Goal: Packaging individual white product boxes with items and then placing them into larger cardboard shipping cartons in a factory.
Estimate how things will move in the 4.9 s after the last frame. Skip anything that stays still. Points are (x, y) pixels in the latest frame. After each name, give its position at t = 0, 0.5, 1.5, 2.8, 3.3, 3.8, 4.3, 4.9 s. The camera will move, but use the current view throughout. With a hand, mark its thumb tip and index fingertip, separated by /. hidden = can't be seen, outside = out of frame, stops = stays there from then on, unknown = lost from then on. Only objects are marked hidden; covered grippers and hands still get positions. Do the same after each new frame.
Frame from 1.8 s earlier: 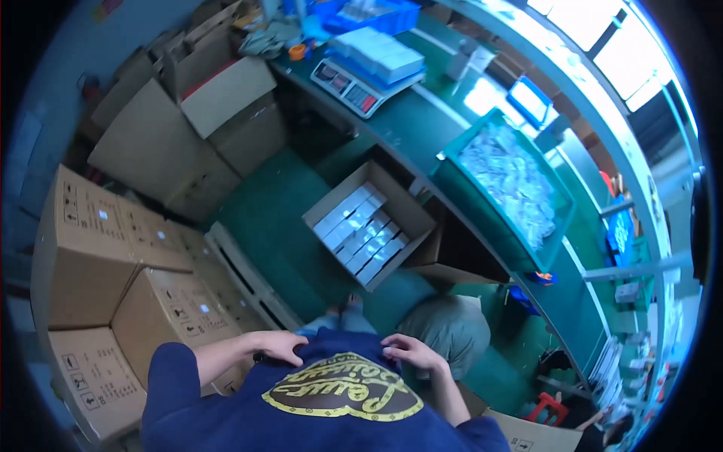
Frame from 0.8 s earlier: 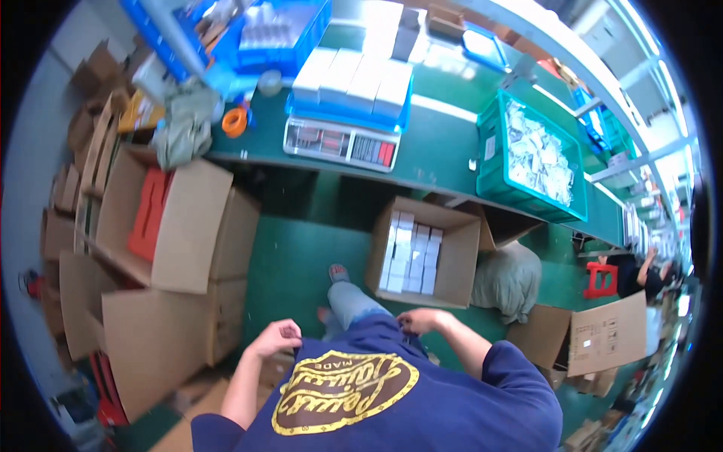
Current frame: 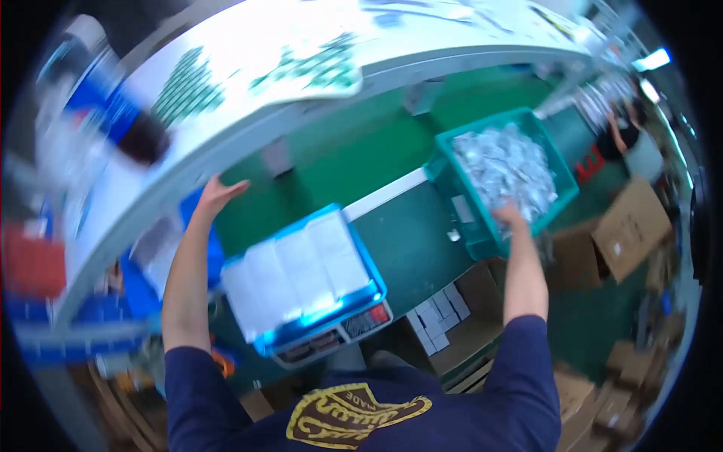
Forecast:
white product box: (277, 156) (242, 164) (390, 240) (417, 345) (405, 349) (394, 348) (270, 277) hidden
clear bag of accessories: hidden (464, 209) (491, 248) hidden hidden hidden hidden hidden
left hand: (226, 199)/(212, 184) (236, 176)/(226, 157) (389, 284)/(348, 235) (424, 354)/(394, 300) (414, 347)/(393, 300) (403, 352)/(389, 314) (232, 249)/(229, 235) (316, 137)/(311, 123)
right hand: (477, 199)/(478, 188) (457, 214)/(462, 211) (467, 258)/(511, 253) (426, 326)/(414, 314) (418, 320)/(400, 312) (402, 338)/(394, 324) (374, 274)/(368, 259) (451, 192)/(452, 184)

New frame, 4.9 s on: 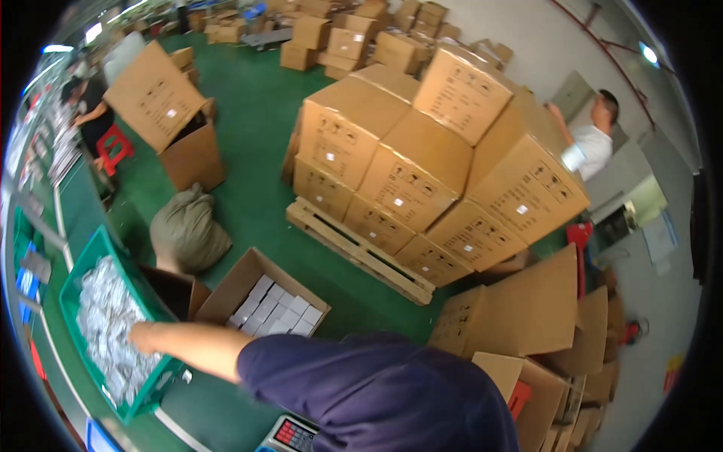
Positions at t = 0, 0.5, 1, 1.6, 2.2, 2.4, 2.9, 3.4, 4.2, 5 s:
white product box: hidden hidden outside outside (420, 434) (449, 408) (446, 406) outside (202, 421) (214, 427)
clear bag of accessories: hidden hidden (148, 378) outside hidden hidden hidden hidden hidden hidden
left hand: outside (138, 381)/(123, 377) outside outside outside/(449, 448) (462, 424)/(495, 413) (441, 410)/(460, 436) outside outside outside
right hand: (141, 361)/(134, 358) (145, 364)/(145, 361) (153, 381)/(150, 380) outside outside (480, 439)/(483, 426) (454, 441)/(457, 430) outside (193, 431)/(174, 428) outside

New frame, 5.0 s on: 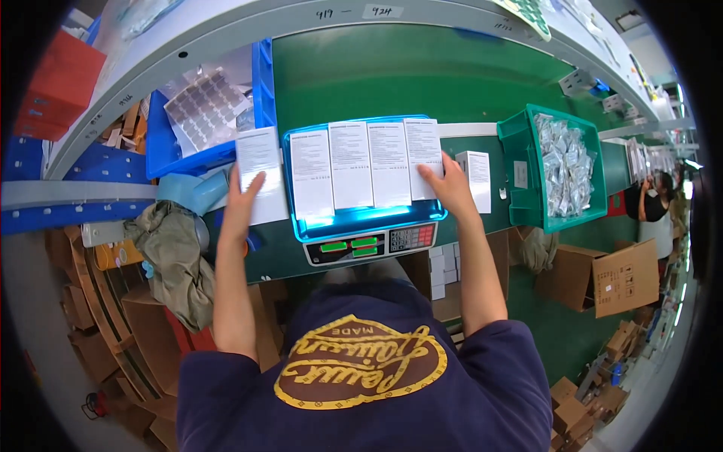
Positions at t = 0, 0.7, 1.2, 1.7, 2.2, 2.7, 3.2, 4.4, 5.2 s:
white product box: (261, 175) (277, 204) (522, 306) (477, 248) (466, 232) (440, 221) hidden hidden hidden
row of white product boxes: (367, 165) (374, 175) (547, 303) (495, 274) (465, 272) (442, 249) (493, 262) hidden hidden
left hand: (262, 175)/(251, 161) (272, 199)/(262, 185) (464, 287)/(454, 266) (455, 242)/(449, 234) (457, 227)/(447, 215) (442, 223)/(442, 215) (454, 201)/(446, 189) (513, 91)/(526, 84) (542, 226)/(550, 221)
right hand: (424, 167)/(444, 149) (427, 169)/(442, 165) (579, 326)/(578, 307) (517, 293)/(521, 289) (472, 296)/(469, 302) (444, 275)/(441, 270) (485, 229)/(483, 217) (528, 166)/(533, 166) (539, 155)/(539, 158)

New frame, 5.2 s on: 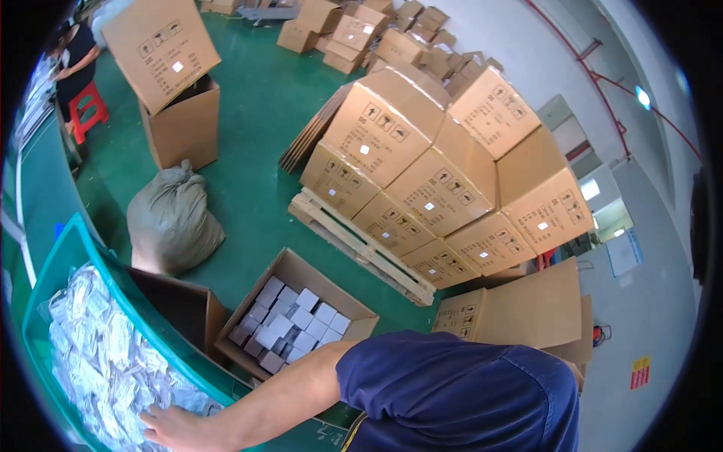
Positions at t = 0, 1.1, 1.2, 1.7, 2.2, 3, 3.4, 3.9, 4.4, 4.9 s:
roll of labels with blue backing: (597, 188) (597, 188) (597, 188) (597, 188) (597, 188) (597, 188) (597, 188) (597, 188) (580, 206) (542, 195)

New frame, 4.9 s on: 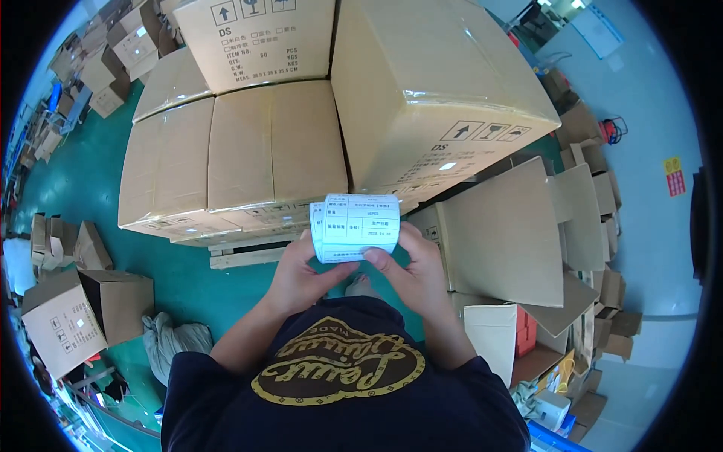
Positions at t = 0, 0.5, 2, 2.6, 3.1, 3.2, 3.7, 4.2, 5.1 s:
roll of labels with blue backing: (356, 227) (369, 226) (376, 249) (375, 245) (378, 241) (378, 241) (376, 239) (356, 223) (358, 210)
white printed label: hidden (383, 247) (389, 286) (387, 287) (392, 287) (391, 287) (388, 284) (381, 278) (365, 266)
left hand: (352, 271)/(356, 248) (368, 269)/(372, 252) (370, 265)/(375, 265) (371, 273)/(374, 270) (373, 269)/(378, 265) (372, 271)/(376, 267) (369, 271)/(370, 268) (357, 272)/(357, 261) (356, 258)/(356, 247)
right hand: (368, 260)/(371, 234) (394, 257)/(405, 234) (389, 269)/(394, 249) (387, 273)/(391, 254) (392, 269)/(395, 253) (391, 270)/(395, 254) (387, 273)/(389, 256) (375, 265)/(378, 250) (370, 261)/(379, 240)

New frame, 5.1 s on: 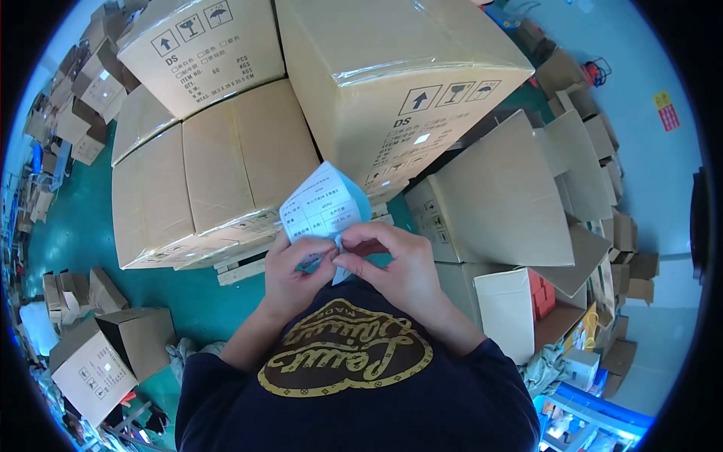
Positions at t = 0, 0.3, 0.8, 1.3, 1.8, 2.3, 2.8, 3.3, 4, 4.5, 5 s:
roll of labels with blue backing: (324, 208) (311, 211) (303, 215) (302, 214) (314, 219) (347, 262) (376, 278) (476, 231) (455, 230) (460, 218) (456, 216)
white printed label: (341, 266) (342, 265) (343, 264) (367, 270) (380, 246) (350, 226) (419, 247) (503, 249) (520, 154) (505, 101) (497, 96)
left hand: (333, 258)/(329, 247) (325, 261)/(328, 256) (322, 261)/(321, 257) (318, 263)/(309, 256) (317, 256)/(315, 233) (344, 264)/(346, 246) (378, 262)/(375, 253) (476, 232)/(477, 235) (451, 212)/(448, 214) (456, 200)/(451, 203) (453, 202)/(449, 208)
right hand: (343, 260)/(348, 237) (339, 263)/(340, 243) (360, 261)/(349, 249) (386, 283)/(383, 276) (396, 234)/(403, 225) (369, 224)/(379, 198) (442, 251)/(460, 243) (511, 245)/(517, 245) (527, 151)/(529, 138) (508, 101)/(512, 90) (498, 91)/(504, 83)

